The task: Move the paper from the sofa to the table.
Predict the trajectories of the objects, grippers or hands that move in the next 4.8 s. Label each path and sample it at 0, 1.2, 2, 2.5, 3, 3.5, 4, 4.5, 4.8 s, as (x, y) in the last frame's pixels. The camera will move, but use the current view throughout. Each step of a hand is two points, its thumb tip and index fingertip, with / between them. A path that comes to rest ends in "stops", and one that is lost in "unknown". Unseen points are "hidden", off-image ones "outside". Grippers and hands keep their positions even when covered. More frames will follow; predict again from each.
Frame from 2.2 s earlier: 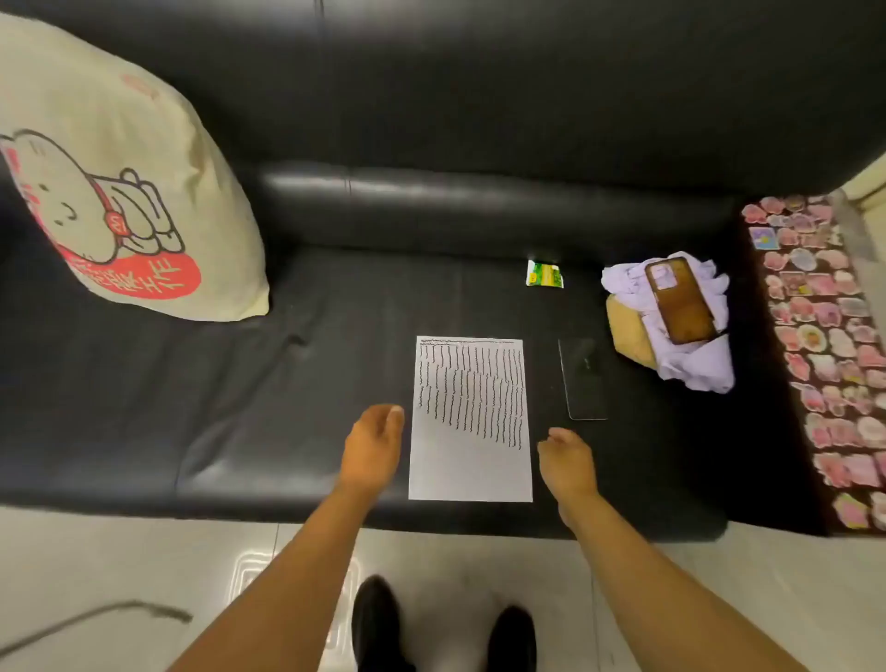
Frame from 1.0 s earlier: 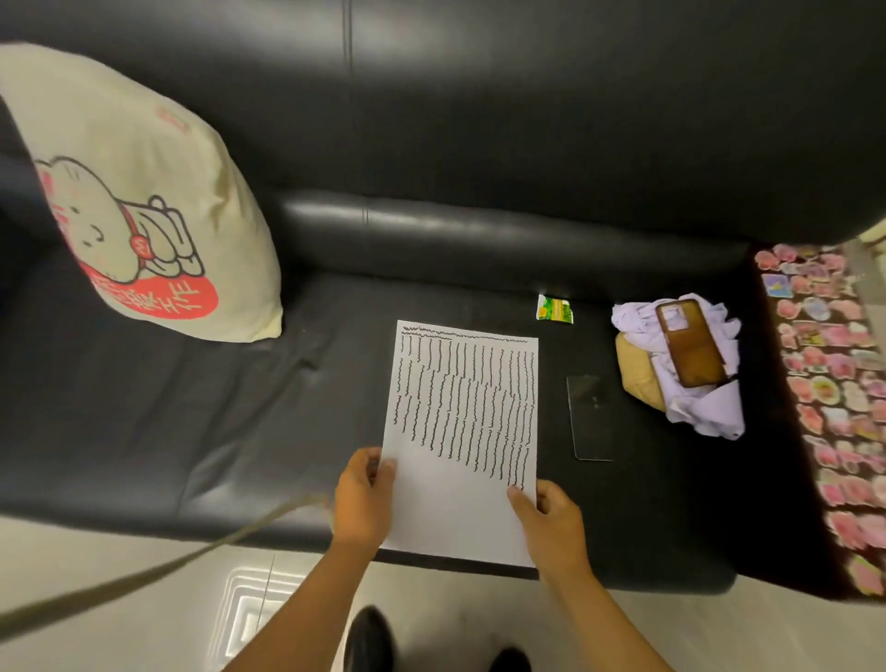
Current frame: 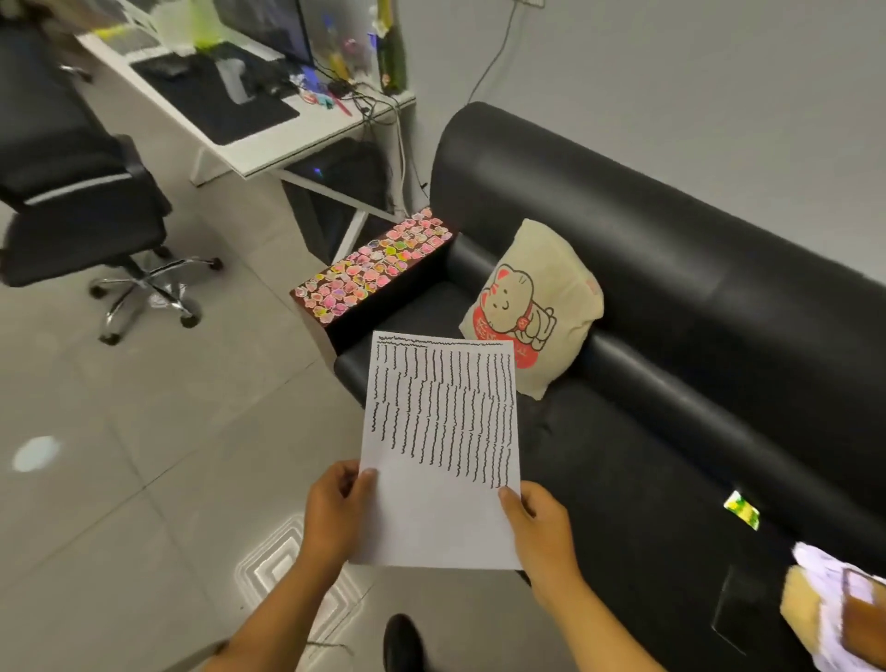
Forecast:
white paper with wavy lines: (440, 449) (120, 240) (64, 131) (82, 79) (94, 58) (124, 46) (144, 40) (164, 39) (181, 51)
left hand: (368, 474)/(374, 476) (65, 271)/(72, 271) (19, 150)/(25, 150) (43, 94)/(46, 95) (57, 66)/(60, 67) (90, 52)/(94, 55) (111, 41)/(114, 46) (134, 37)/(137, 40) (156, 45)/(158, 46)
right hand: (503, 497)/(504, 518) (188, 251)/(194, 261) (117, 144)/(119, 153) (125, 93)/(126, 99) (128, 73)/(128, 79) (152, 59)/(149, 61) (169, 54)/(169, 57) (181, 54)/(179, 56) (191, 67)/(187, 67)

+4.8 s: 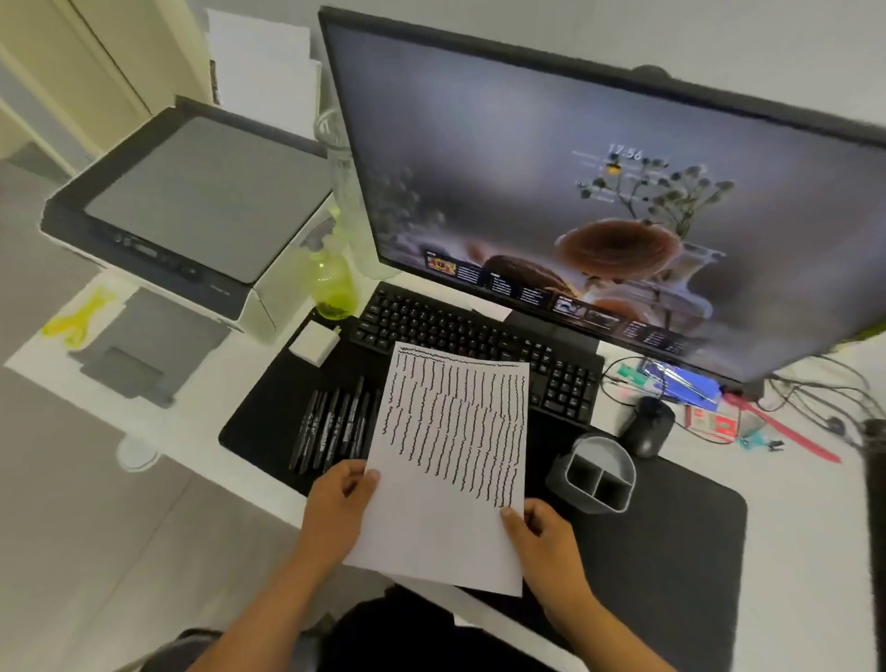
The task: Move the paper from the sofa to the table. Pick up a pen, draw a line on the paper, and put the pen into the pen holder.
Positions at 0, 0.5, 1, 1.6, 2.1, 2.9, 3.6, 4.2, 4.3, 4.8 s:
white paper with wavy lines: (447, 466) (458, 471) (459, 497) stops
left hand: (374, 472)/(379, 470) (390, 469)/(391, 471) (396, 496)/(388, 503) (392, 497)/(389, 483) (398, 495)/(406, 477) (396, 493)/(405, 474) (390, 497)/(404, 485) (387, 500)/(403, 486) (387, 500)/(403, 486) (379, 475)/(383, 463)
right hand: (507, 513)/(503, 521) (513, 527)/(509, 532) (506, 554)/(503, 554) (496, 546)/(509, 560) (491, 534)/(503, 516) stops

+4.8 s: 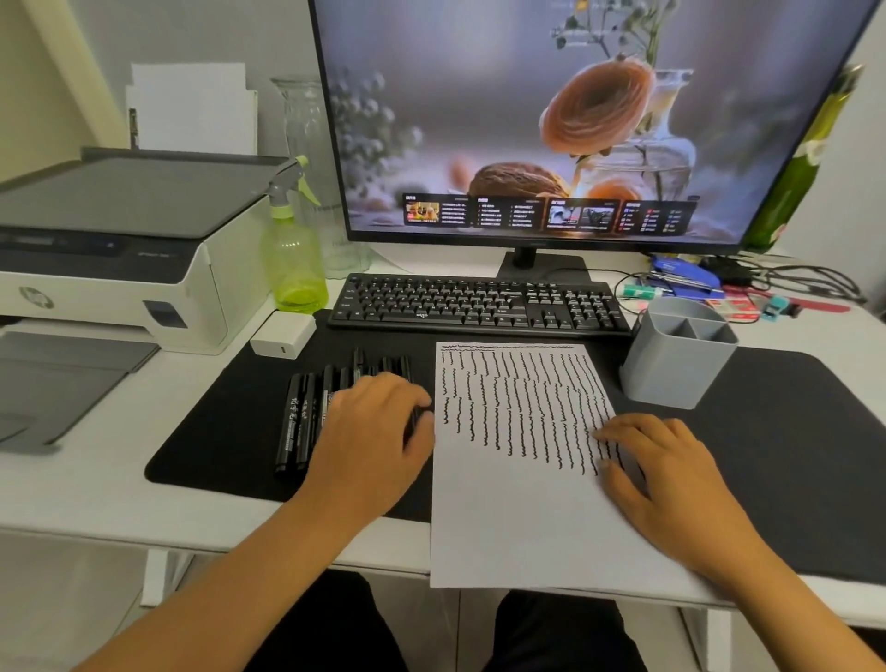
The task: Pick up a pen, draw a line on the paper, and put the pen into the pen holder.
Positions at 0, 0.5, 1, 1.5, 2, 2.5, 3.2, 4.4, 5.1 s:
black marker pen: (406, 371) (406, 371) (413, 374) (447, 369) (545, 441) (528, 485) (734, 412) (494, 422) (495, 427)
left hand: (428, 417)/(428, 404) (435, 411)/(413, 394) (437, 417)/(424, 386) (450, 392)/(437, 377) (525, 491)/(501, 405) (486, 498)/(476, 490) (430, 467)/(426, 494) (446, 476)/(445, 460) (444, 478)/(443, 464)
right hand: (605, 467)/(598, 437) (607, 468)/(602, 437) (607, 469)/(602, 439) (599, 441)/(586, 417) (519, 439)/(503, 453) (558, 497)/(528, 476) (700, 375)/(713, 407) (469, 403)/(468, 422) (473, 413)/(470, 432)

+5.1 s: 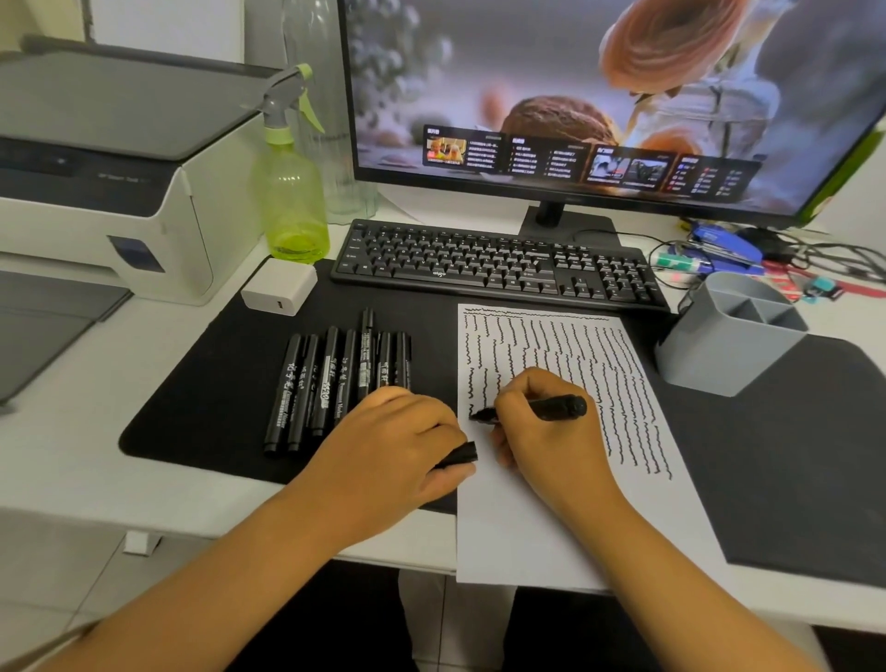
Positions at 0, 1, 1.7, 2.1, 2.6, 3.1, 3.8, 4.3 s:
black marker pen: (530, 410) (612, 421) (584, 475) (589, 448) (805, 292) (746, 267) (730, 281) (730, 281)
black marker pen: (403, 366) (403, 366) (403, 366) (403, 366) (403, 366) (403, 366) (450, 360) (582, 374)
left hand: (474, 467)/(468, 447) (472, 454)/(461, 422) (512, 477)/(503, 475) (534, 457)/(530, 440) (507, 369)/(491, 334) (438, 401)/(405, 370) (457, 377)/(442, 375) (574, 440)/(548, 414)
right hand: (506, 393)/(501, 414) (587, 397)/(566, 422) (536, 444)/(537, 478) (605, 430)/(570, 417) (786, 278)/(767, 281) (724, 272)/(729, 275) (770, 295)/(775, 281) (556, 373)/(535, 408)

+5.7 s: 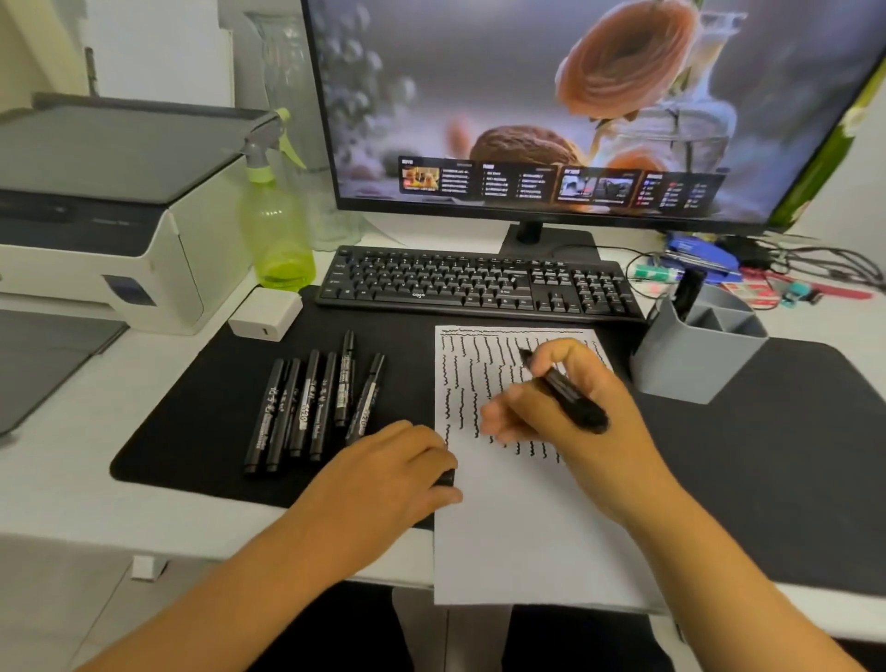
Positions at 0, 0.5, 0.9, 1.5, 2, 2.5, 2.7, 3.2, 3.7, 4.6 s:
black marker pen: (565, 392) (512, 428) (512, 428) (515, 435) (515, 441) (578, 413) (554, 434) (514, 465) (490, 442) (705, 296)
left hand: (456, 500)/(446, 476) (451, 479)/(436, 467) (448, 485)/(437, 468) (446, 490)/(432, 473) (441, 492)/(433, 471) (443, 479)/(429, 448) (453, 483)/(441, 445) (468, 484)/(480, 439) (493, 461)/(509, 422) (397, 418)/(374, 383)
right hand: (507, 385)/(515, 378) (480, 408)/(472, 424) (487, 408)/(475, 423) (488, 418)/(482, 443) (487, 427)/(487, 458) (554, 396)/(538, 417) (530, 414)/(507, 442) (497, 433)/(494, 471) (532, 462)/(509, 402) (684, 302)/(699, 304)

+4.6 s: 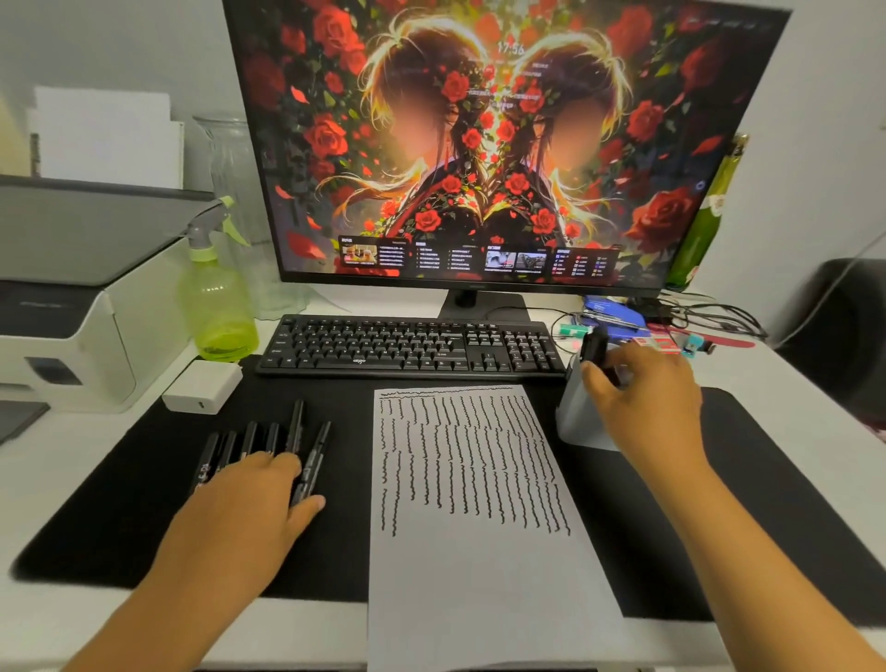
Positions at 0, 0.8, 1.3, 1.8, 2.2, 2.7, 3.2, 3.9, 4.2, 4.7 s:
black marker pen: (313, 463) (368, 440) (375, 527) (458, 536) (487, 620) (494, 473) (462, 497) (462, 505) (463, 509) (472, 508)
left hand: (332, 486)/(310, 452) (365, 478)/(357, 473) (362, 500)/(375, 412) (392, 558)/(397, 554) (404, 625)/outside (342, 518)/(347, 506) (370, 523)/(370, 496) stops
right hand: (586, 361)/(601, 362) (447, 481)/(436, 485) (400, 532)/(390, 562) (418, 509)/(414, 535) (438, 581)/(447, 616) (450, 459)/(451, 464) (440, 473)/(430, 491) (435, 488)/(429, 511) (436, 495)/(432, 518) (446, 491)/(433, 511)

